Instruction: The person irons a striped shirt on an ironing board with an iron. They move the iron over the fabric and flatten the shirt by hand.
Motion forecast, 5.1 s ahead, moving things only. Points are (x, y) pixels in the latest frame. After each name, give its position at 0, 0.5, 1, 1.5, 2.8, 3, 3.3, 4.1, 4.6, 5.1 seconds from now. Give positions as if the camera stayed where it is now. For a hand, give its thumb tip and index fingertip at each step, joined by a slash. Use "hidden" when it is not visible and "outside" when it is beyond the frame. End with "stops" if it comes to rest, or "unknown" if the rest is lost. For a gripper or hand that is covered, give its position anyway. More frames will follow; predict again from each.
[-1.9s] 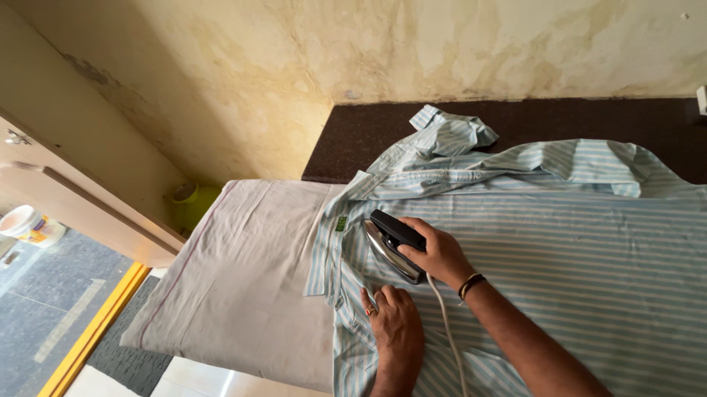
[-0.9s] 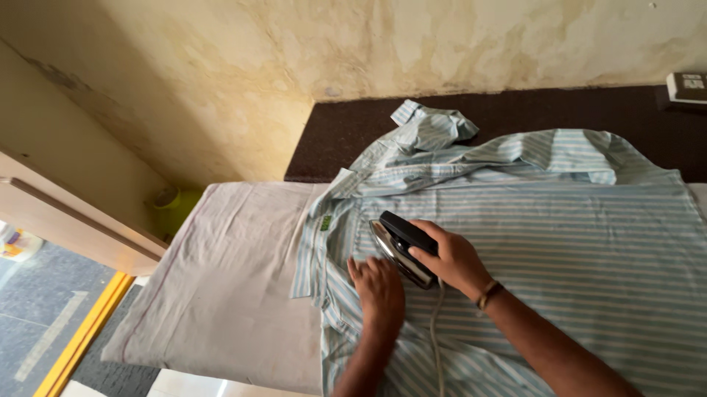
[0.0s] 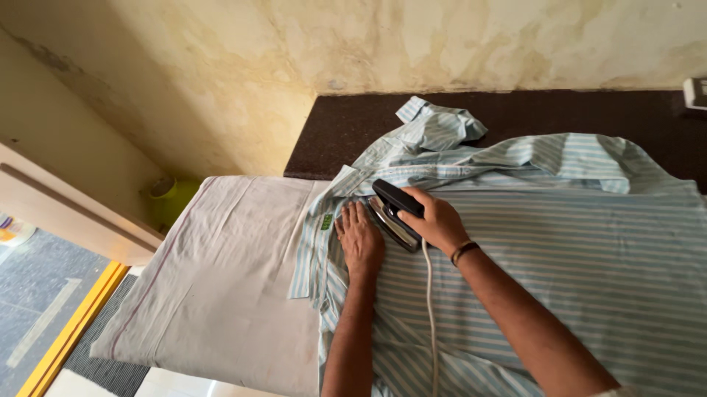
black and silver iron: (394, 214) (402, 213) (470, 226) (437, 217) (508, 256) (540, 277) (558, 262) (566, 300) (553, 259) (564, 246)
left hand: (367, 220)/(356, 199) (372, 219)/(364, 201) (381, 216)/(367, 200) (394, 215)/(382, 191) (451, 238)/(439, 211) (462, 245)/(440, 212) (467, 247)/(442, 212) (494, 251)/(485, 221) (474, 238)/(480, 230) (492, 248)/(494, 226)
right hand: (399, 213)/(402, 189) (407, 214)/(409, 189) (479, 229)/(483, 202) (445, 219)/(448, 192) (516, 258)/(528, 228) (547, 285)/(559, 251) (569, 264)/(587, 235) (553, 320)/(597, 269) (521, 253)/(549, 236) (533, 229)/(570, 208)

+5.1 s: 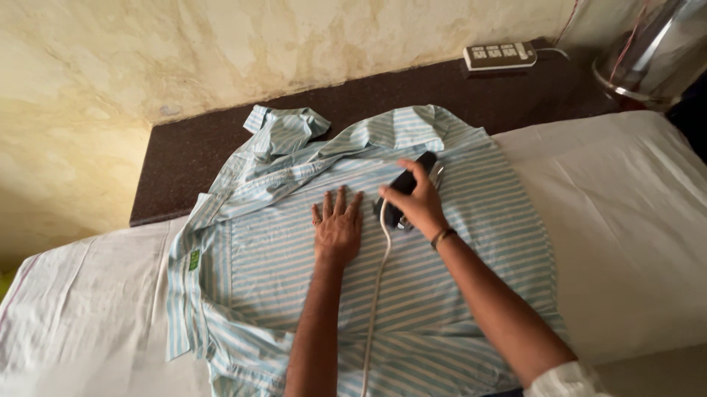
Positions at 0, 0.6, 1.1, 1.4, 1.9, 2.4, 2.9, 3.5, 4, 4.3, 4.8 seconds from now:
black and silver iron: (410, 191) (434, 188) (451, 182) (476, 174) (475, 190) (490, 222) (467, 242) (453, 240) (446, 249) (446, 211) (460, 241)
left hand: (361, 213)/(358, 193) (378, 216)/(358, 188) (381, 220)/(357, 188) (381, 222)/(361, 190) (383, 224)/(383, 204) (405, 237)/(393, 208) (394, 236)/(378, 206) (391, 235)/(376, 207) stops
right hand: (382, 186)/(405, 158) (414, 190)/(428, 161) (431, 183)/(459, 148) (460, 174)/(483, 141) (463, 193)/(494, 151) (496, 236)/(504, 196) (487, 251)/(483, 213) (466, 249)/(462, 213) (460, 255)/(456, 216) (453, 217)/(456, 182) (469, 253)/(474, 215)

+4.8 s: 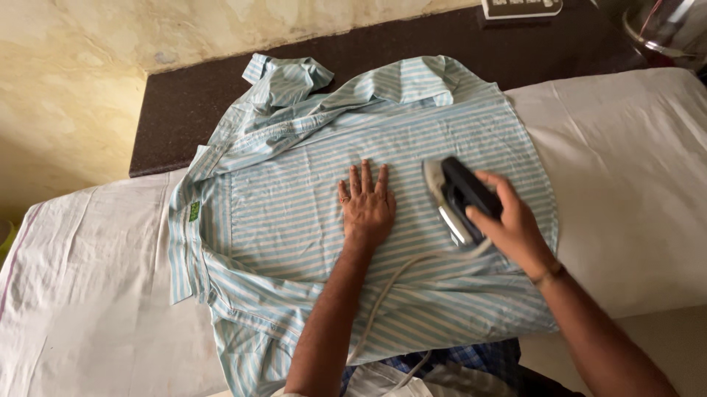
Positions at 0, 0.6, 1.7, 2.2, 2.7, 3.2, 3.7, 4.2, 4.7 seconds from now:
black and silver iron: (460, 202) (486, 243) (496, 252) (549, 206) (546, 210) (542, 199) (514, 183) (490, 158) (483, 150)
left hand: (389, 191)/(382, 164) (393, 218)/(389, 188) (394, 217)/(385, 187) (480, 265)/(461, 220) (489, 263)/(467, 214) (499, 240)/(483, 193) (451, 190)/(435, 158) (442, 182)/(434, 154) (432, 183)/(429, 156)
right hand: (468, 214)/(475, 175) (515, 250)/(496, 218) (532, 267)/(509, 233) (566, 220)/(569, 188) (564, 224)/(568, 191) (560, 205)/(570, 176) (528, 185)/(541, 160) (482, 169)/(518, 127) (469, 158)/(495, 124)

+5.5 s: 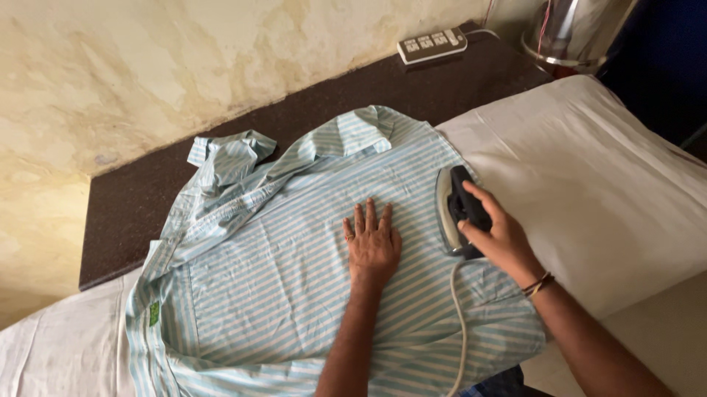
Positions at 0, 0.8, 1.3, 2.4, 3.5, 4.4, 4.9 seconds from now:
black and silver iron: (460, 211) (484, 193) (505, 234) (488, 274) (400, 306) (312, 340) (249, 362)
left hand: (393, 228)/(384, 202) (416, 237)/(383, 204) (412, 235)/(382, 205) (390, 275)/(379, 240) (321, 302)/(295, 276) (243, 290)/(210, 274) (194, 276)/(205, 275)
right hand: (461, 221)/(468, 178) (488, 201)/(497, 167) (516, 246)/(518, 207) (524, 265)/(507, 243) (425, 298)/(405, 275) (329, 330)/(309, 310) (263, 360)/(246, 339)

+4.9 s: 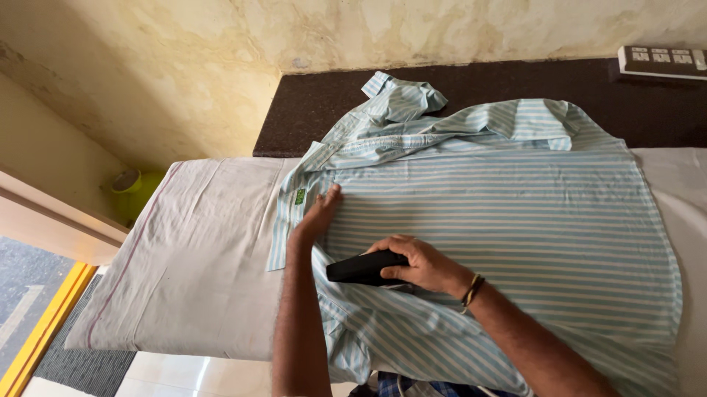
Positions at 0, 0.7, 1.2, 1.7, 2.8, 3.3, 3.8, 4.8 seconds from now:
black and silver iron: (367, 271) (364, 223) (352, 209) (338, 198) (334, 195) (334, 196) (327, 191) (325, 204)
left hand: (337, 186)/(336, 192) (333, 188)/(324, 186) (356, 191)/(337, 195) (338, 175)/(320, 181) (333, 172)/(315, 179) (332, 173)/(316, 179) (325, 166)/(309, 175) (323, 179)/(308, 186)
right hand: (379, 276)/(370, 253) (378, 245)/(386, 203) (413, 244)/(410, 224) (411, 244)/(408, 225) (387, 227)/(384, 197) (367, 209)/(368, 184) (368, 204)/(369, 178) (366, 204)/(367, 178)

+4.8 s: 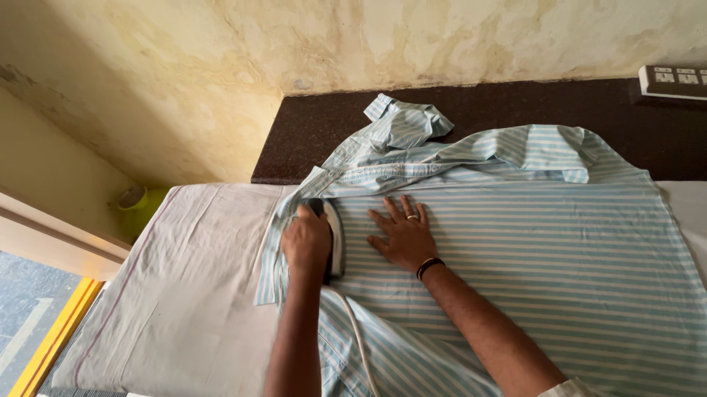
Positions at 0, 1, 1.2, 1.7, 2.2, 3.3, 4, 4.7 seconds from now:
black and silver iron: (326, 238) (349, 229) (353, 241) (377, 222) (404, 229) (435, 227) (469, 245) (483, 254)
left hand: (324, 211)/(307, 218) (356, 204)/(336, 210) (361, 220)/(344, 218) (385, 203)/(366, 205) (418, 207)/(397, 205) (450, 204)/(425, 204) (484, 222)/(456, 222) (501, 245)/(479, 230)
right hand: (369, 238)/(371, 210) (397, 221)/(402, 197) (423, 221)/(429, 196) (437, 217)/(449, 191) (446, 216)/(451, 191) (504, 221)/(512, 197) (504, 223)/(511, 198) (562, 232)/(582, 207)

